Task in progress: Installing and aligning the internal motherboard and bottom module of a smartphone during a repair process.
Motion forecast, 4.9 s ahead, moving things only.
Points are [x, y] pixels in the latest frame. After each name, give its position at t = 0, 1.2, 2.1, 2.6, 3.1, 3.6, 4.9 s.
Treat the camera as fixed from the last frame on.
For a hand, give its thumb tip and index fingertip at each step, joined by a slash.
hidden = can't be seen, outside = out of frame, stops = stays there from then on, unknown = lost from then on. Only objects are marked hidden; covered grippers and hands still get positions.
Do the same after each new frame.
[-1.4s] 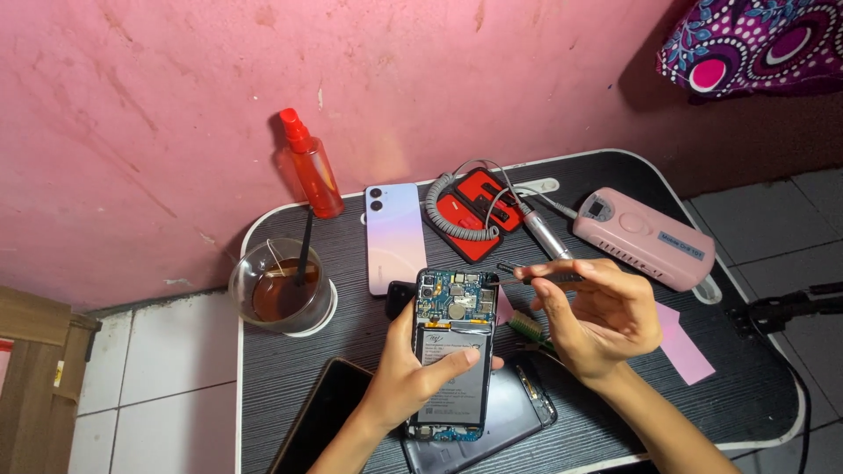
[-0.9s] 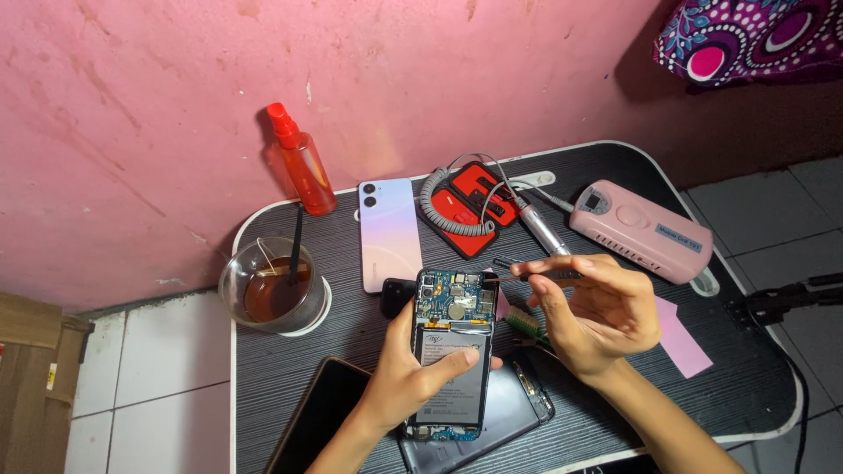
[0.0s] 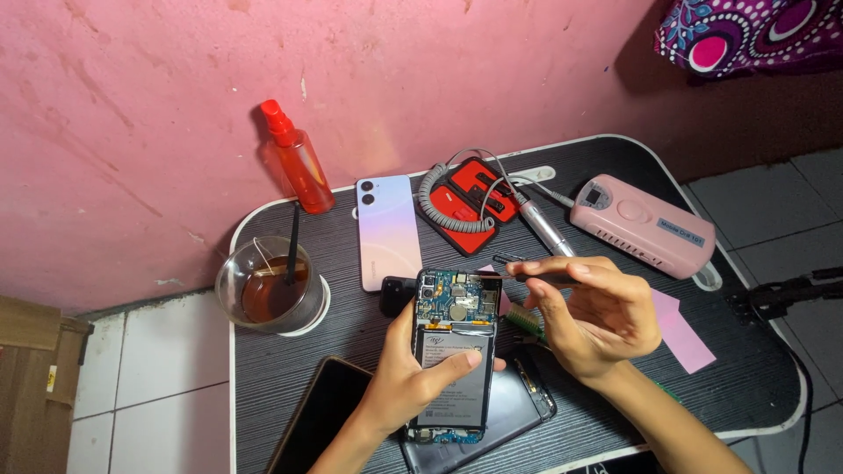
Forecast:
small black precision screwdriver: [529, 276] [550, 279] [546, 286] [533, 293] [520, 302] [507, 313] [491, 336]
right hand: [537, 285]/[577, 272] [553, 279]/[591, 266] [548, 283]/[587, 270] [538, 290]/[579, 282] [530, 303]/[571, 292] [511, 324]/[550, 306] [484, 346]/[515, 333]

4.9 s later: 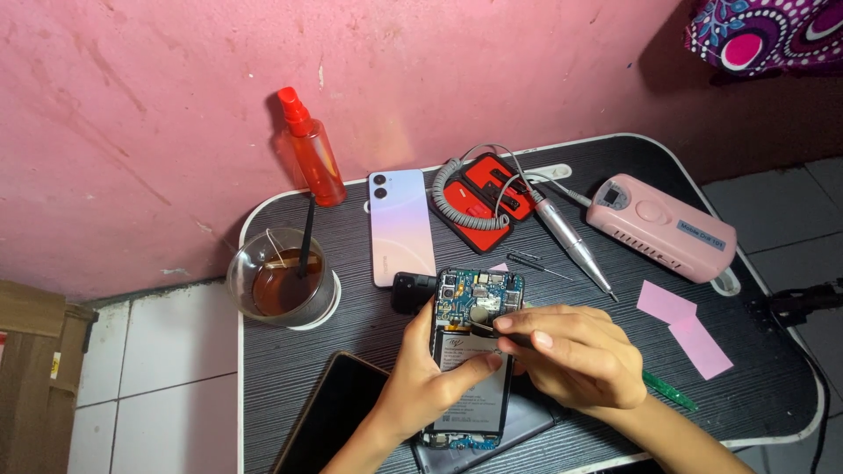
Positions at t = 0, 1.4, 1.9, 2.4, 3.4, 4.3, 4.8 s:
opened smartphone with exposed motherboard and battery: [473, 359] [473, 359] [474, 359] [473, 359] [469, 358] [422, 325] [449, 341]
small black precision screwdriver: [512, 337] [514, 349] [514, 351] [514, 351] [565, 268] [533, 282] [529, 284]
left hand: [499, 353]/[489, 299] [504, 351]/[489, 299] [504, 350]/[489, 300] [503, 351]/[488, 297] [497, 352]/[486, 298] [451, 312]/[429, 274] [476, 330]/[461, 288]
right hand: [503, 347]/[539, 335] [516, 358]/[552, 359] [508, 361]/[552, 365] [508, 363]/[556, 367] [580, 272]/[612, 252] [518, 267]/[518, 255] [546, 257]/[541, 239]

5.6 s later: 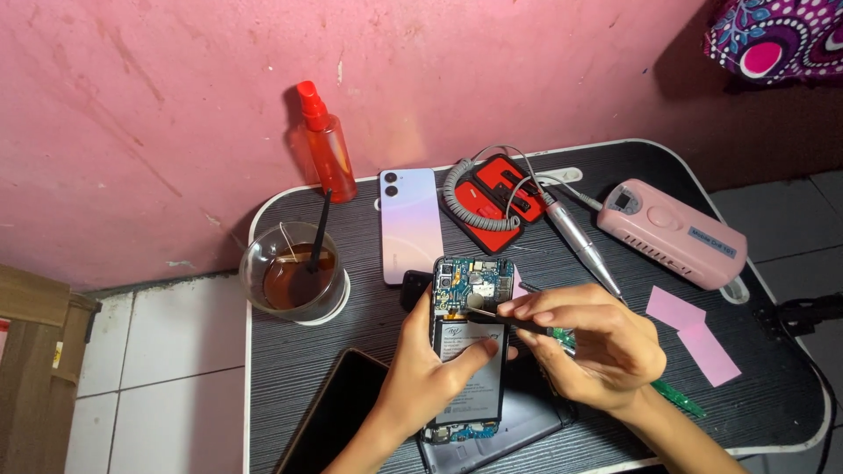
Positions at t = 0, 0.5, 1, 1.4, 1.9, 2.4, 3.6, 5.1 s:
opened smartphone with exposed motherboard and battery: [469, 349] [470, 348] [468, 349] [470, 352] [475, 356] [476, 360] [475, 360] [446, 336]
small black precision screwdriver: [512, 321] [513, 326] [505, 330] [507, 341] [526, 348] [511, 340] [511, 328] [461, 281]
left hand: [495, 340]/[483, 288] [496, 339]/[486, 287] [496, 340]/[483, 282] [501, 342]/[491, 289] [501, 346]/[492, 290] [507, 348]/[497, 295] [505, 349]/[497, 294] [471, 326]/[459, 276]
right hand: [527, 331]/[544, 321] [525, 335]/[538, 326] [519, 347]/[518, 344] [499, 353]/[523, 354] [519, 356]/[538, 339] [513, 356]/[526, 347] [509, 337]/[533, 328] [466, 291]/[467, 270]

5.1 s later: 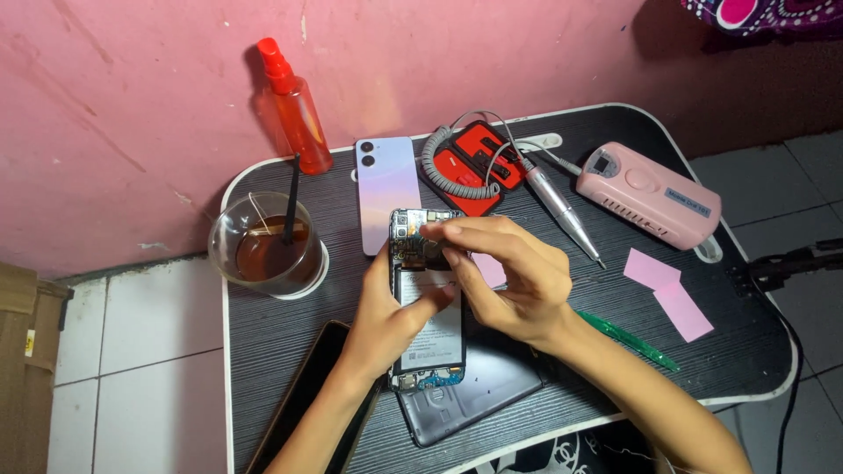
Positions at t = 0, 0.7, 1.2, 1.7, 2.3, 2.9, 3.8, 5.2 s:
opened smartphone with exposed motherboard and battery: [428, 300] [437, 308] [437, 308] [440, 309] [441, 311] [441, 315] [446, 324] [448, 323]
small black precision screwdriver: [440, 241] [455, 255] [457, 253] [477, 246] [449, 257] [452, 254] hidden hidden
left hand: [452, 290]/[439, 241] [467, 300]/[452, 244] [467, 301]/[453, 245] [465, 305]/[450, 250] [466, 305]/[454, 251] [457, 303]/[455, 253] [470, 313]/[461, 266] [471, 313]/[461, 269]
right hand: [445, 250]/[445, 228] [453, 270]/[475, 248] [459, 273]/[474, 244] [480, 247]/[504, 220] [436, 276]/[441, 265] [440, 273]/[460, 276] [448, 287]/[465, 279] [452, 280]/[462, 281]

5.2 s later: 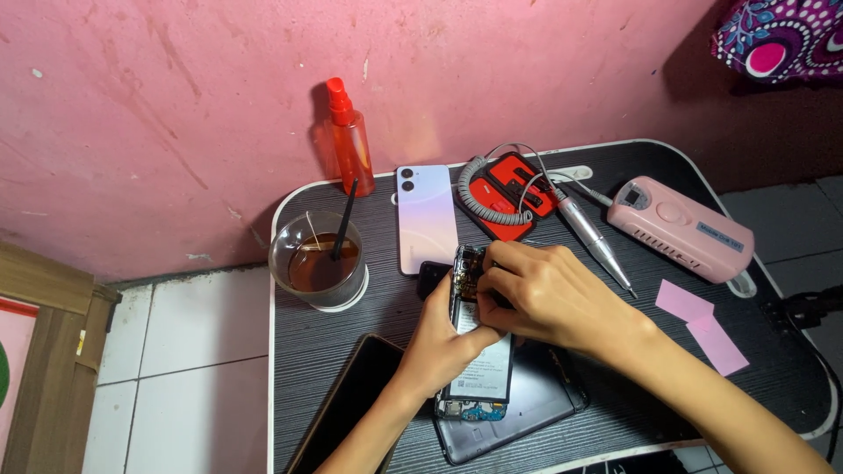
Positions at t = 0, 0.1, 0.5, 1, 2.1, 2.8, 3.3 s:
opened smartphone with exposed motherboard and battery: [479, 334] [479, 335] [482, 339] [480, 335] [485, 337] [487, 341] [492, 351]
left hand: [503, 325]/[493, 284] [503, 326]/[495, 277] [513, 332]/[503, 274] [509, 328]/[498, 284] [513, 330]/[502, 285] [517, 334]/[508, 287] [525, 347]/[516, 294]
right hand: [485, 293]/[495, 294] [490, 290]/[500, 296] [482, 310]/[496, 299] [558, 368]/[559, 366] [528, 404]/[536, 400] [590, 349]/[567, 326] [521, 319]/[517, 276]

